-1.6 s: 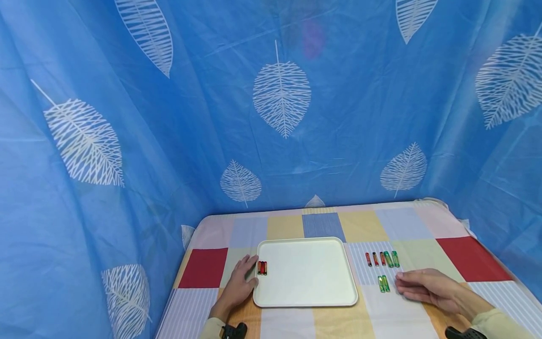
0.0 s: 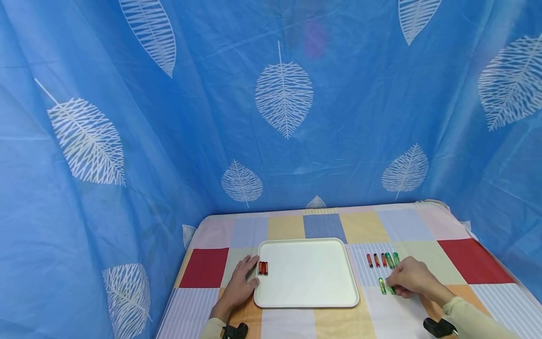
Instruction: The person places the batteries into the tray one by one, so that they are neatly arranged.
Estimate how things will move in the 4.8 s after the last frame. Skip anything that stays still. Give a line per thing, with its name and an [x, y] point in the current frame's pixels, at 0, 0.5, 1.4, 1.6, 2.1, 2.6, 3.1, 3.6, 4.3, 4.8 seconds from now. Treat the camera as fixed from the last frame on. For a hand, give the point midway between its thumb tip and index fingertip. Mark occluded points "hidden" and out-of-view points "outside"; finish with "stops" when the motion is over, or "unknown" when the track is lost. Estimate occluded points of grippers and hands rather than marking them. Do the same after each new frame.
green battery: [392, 287] [394, 279] [364, 263] [355, 262] [334, 261] [318, 261] [300, 264] [286, 264] [273, 265] [271, 268]
right hand: [393, 286] [397, 278] [367, 260] [358, 260] [335, 259] [320, 261] [302, 265] [288, 264] [275, 266] [273, 268]

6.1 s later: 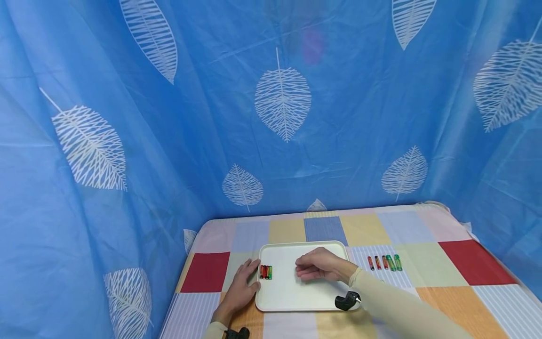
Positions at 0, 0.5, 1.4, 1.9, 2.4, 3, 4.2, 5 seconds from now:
green battery: [384, 288] [384, 288] [384, 288] [384, 288] [384, 288] [384, 288] [382, 287] [361, 264]
right hand: [298, 266] [327, 261] [379, 262] [398, 273] [393, 285] [388, 286] [381, 283] [363, 263]

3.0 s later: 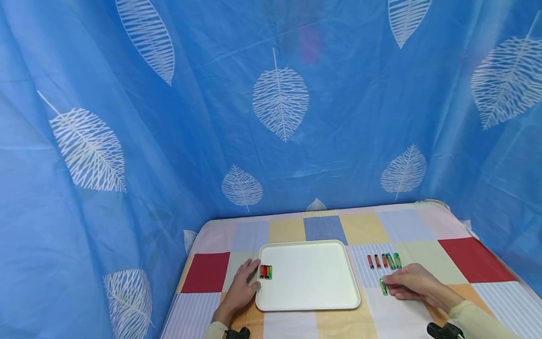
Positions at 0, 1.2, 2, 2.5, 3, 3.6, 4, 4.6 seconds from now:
green battery: [384, 287] [382, 286] [361, 263] [338, 261] [317, 262] [295, 263] [284, 264] [277, 273]
right hand: [388, 284] [381, 282] [363, 261] [339, 259] [318, 261] [296, 262] [285, 264] [277, 271]

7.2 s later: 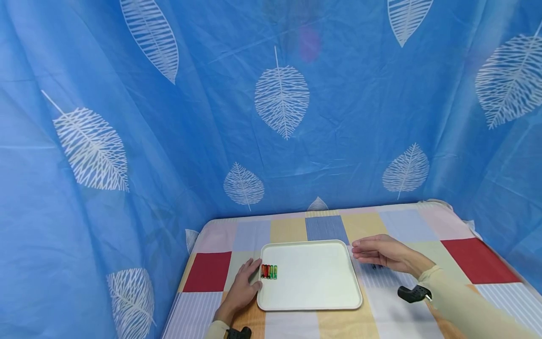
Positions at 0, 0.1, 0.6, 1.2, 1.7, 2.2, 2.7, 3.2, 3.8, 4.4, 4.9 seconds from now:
larger green battery: [400, 261] [400, 261] [400, 261] [400, 261] [400, 261] [400, 261] [400, 261] [400, 262] [403, 257] [388, 250] [359, 255]
right hand: [357, 246] [364, 245] [393, 242] [415, 249] [414, 255] [408, 258] [404, 258] [403, 261] [405, 255] [392, 247] [362, 252]

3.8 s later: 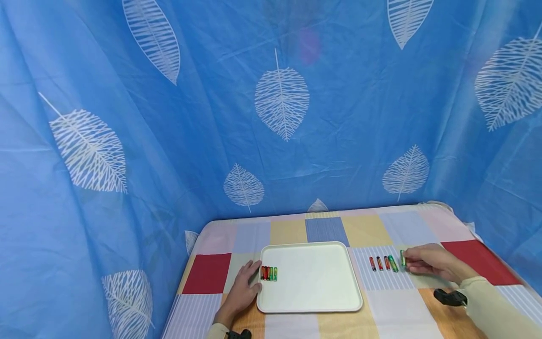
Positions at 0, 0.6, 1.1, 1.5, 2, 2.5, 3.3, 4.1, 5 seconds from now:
larger green battery: [404, 259] [389, 252] [361, 258] [340, 261] [314, 266] [296, 270] [281, 273] stops
right hand: [406, 257] [393, 249] [363, 254] [341, 259] [315, 265] [297, 269] [282, 272] [279, 271] [297, 266]

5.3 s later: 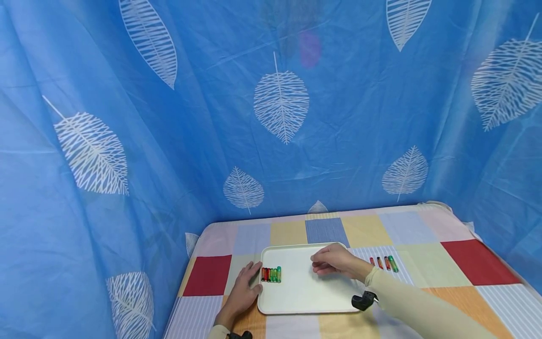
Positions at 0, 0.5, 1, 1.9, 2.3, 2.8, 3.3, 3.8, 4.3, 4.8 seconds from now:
larger green battery: [393, 264] [393, 264] [393, 264] [393, 264] [393, 264] [393, 264] [394, 265] [397, 266] [395, 256] [378, 255]
right hand: [313, 263] [340, 257] [376, 247] [402, 252] [401, 253] [397, 258] [396, 262] [399, 264] [397, 255] [381, 254]

